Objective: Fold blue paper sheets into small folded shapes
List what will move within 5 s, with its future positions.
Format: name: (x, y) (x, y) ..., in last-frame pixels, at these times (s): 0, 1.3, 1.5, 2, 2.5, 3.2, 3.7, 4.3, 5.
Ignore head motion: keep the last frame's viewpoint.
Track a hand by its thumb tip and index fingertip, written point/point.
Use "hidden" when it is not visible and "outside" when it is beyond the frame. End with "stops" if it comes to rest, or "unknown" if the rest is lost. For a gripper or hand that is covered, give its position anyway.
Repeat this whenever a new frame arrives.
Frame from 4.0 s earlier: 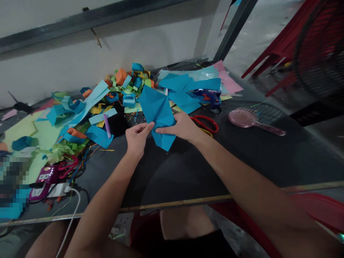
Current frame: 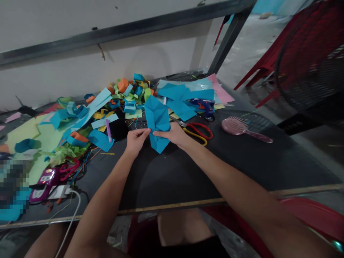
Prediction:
blue folded paper sheet: (157, 123) (155, 129) (150, 123) (151, 138) (152, 134) stops
left hand: (152, 129)/(151, 131) (154, 130)/(150, 135) (150, 126)/(148, 129) (146, 138)/(147, 133) (149, 142)/(150, 141) (146, 138)/(145, 137) (144, 136)/(143, 139) (144, 136)/(141, 134) (161, 144)/(147, 133)
right hand: (151, 134)/(153, 128) (154, 128)/(165, 134) (153, 126)/(165, 135) (155, 153)/(148, 149) (153, 143)/(151, 144) (157, 133)/(163, 135) (158, 133)/(162, 134) (158, 132)/(162, 133) (157, 131)/(156, 128)

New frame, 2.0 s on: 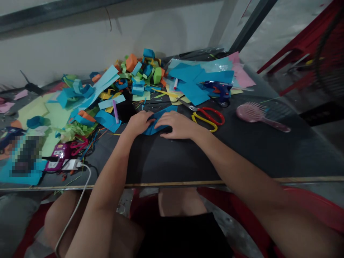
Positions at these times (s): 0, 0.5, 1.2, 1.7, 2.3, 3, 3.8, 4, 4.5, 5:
left hand: (152, 121)/(154, 115) (155, 124)/(156, 123) (152, 120)/(151, 119) (151, 119)/(149, 121) (150, 118)/(147, 116) (168, 127)/(153, 115) (162, 124)/(153, 115) (160, 128)/(155, 116) (162, 129)/(143, 119) (161, 128)/(140, 121)
right hand: (160, 135)/(154, 131) (159, 125)/(157, 127) (164, 116)/(169, 118) (164, 115)/(169, 117) (165, 115)/(168, 117) (164, 114)/(163, 111) (165, 113)/(162, 110) (160, 125)/(153, 115) (168, 130)/(166, 118) (171, 120)/(178, 121)

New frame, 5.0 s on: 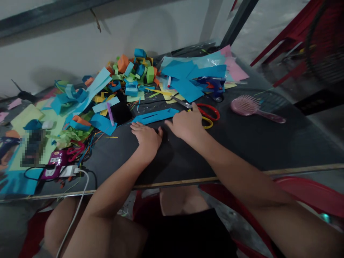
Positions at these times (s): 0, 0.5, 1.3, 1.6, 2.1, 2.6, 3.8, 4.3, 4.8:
blue folded paper sheet: (155, 116) (156, 115) (152, 106) (152, 109) (152, 108) (156, 114) (157, 117) stops
left hand: (157, 128)/(136, 122) (151, 124)/(146, 116) (155, 106)/(154, 109) (152, 106)/(151, 112) (150, 104)/(149, 114) (155, 107)/(148, 116) (153, 105)/(148, 115) (147, 102)/(145, 108) (144, 102)/(146, 107)
right hand: (166, 119)/(174, 120) (161, 117)/(160, 108) (152, 110)/(158, 116) (152, 111)/(165, 117) (153, 110)/(163, 116) (153, 111)/(163, 118) (152, 117)/(165, 122) (151, 119)/(169, 121) unknown

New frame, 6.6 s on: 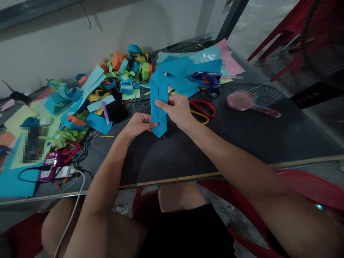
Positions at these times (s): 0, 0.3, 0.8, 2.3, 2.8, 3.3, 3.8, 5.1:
blue folded paper sheet: (159, 104) (160, 103) (160, 104) (154, 103) (154, 106) (156, 109) (153, 107) (140, 103)
left hand: (162, 126)/(160, 124) (162, 127)/(162, 122) (159, 141)/(162, 132) (152, 108)/(150, 108) (161, 119)/(157, 119) (163, 124)/(157, 124) (160, 120)/(156, 118) (149, 106)/(146, 109)
right hand: (152, 100)/(158, 108) (154, 100)/(161, 107) (152, 99)/(160, 106) (151, 104)/(153, 108) (153, 97)/(160, 108) (156, 96)/(171, 108) (150, 105)/(154, 109) (147, 119)/(156, 121)

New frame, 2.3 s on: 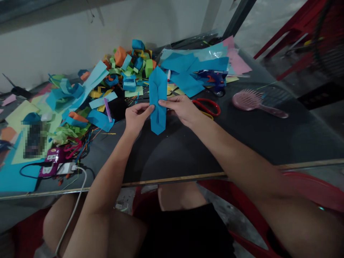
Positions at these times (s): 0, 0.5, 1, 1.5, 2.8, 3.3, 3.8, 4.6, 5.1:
blue folded paper sheet: (158, 100) (158, 104) (160, 107) (157, 104) (143, 100) (141, 99) (150, 106) (156, 114) (154, 115)
left hand: (156, 105)/(154, 106) (164, 117)/(160, 117) (167, 122)/(160, 122) (164, 118)/(160, 116) (153, 103)/(150, 107) (153, 104)/(148, 107) (161, 112)/(157, 110) (163, 123)/(158, 122) (161, 126)/(154, 125)
right hand: (156, 101)/(157, 105) (158, 94)/(164, 106) (161, 92)/(176, 106) (154, 102)/(157, 107) (150, 117)/(159, 119) (150, 119)/(156, 119) (152, 107)/(156, 110) (156, 101)/(160, 105) (156, 98)/(165, 107)

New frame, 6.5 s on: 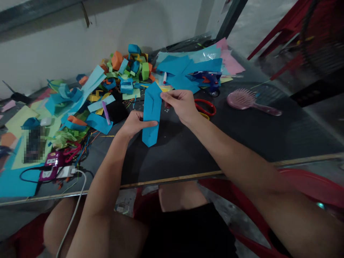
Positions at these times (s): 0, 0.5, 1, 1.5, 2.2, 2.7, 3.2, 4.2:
blue folded paper sheet: (152, 114) (141, 104) (139, 103) (138, 104) (143, 99) (142, 98) (140, 98) (158, 110)
left hand: (159, 124)/(155, 121) (152, 108)/(148, 111) (148, 106)/(144, 109) (147, 105)/(143, 108) (153, 109)/(149, 109) (151, 108)/(148, 108) (150, 108)/(148, 107) (163, 126)/(160, 123)
right hand: (158, 92)/(158, 98) (148, 115)/(154, 117) (150, 122)/(157, 124) (150, 114)/(156, 119) (150, 115)/(159, 117) (149, 114)/(159, 117) (150, 107)/(159, 115) (153, 101)/(172, 110)

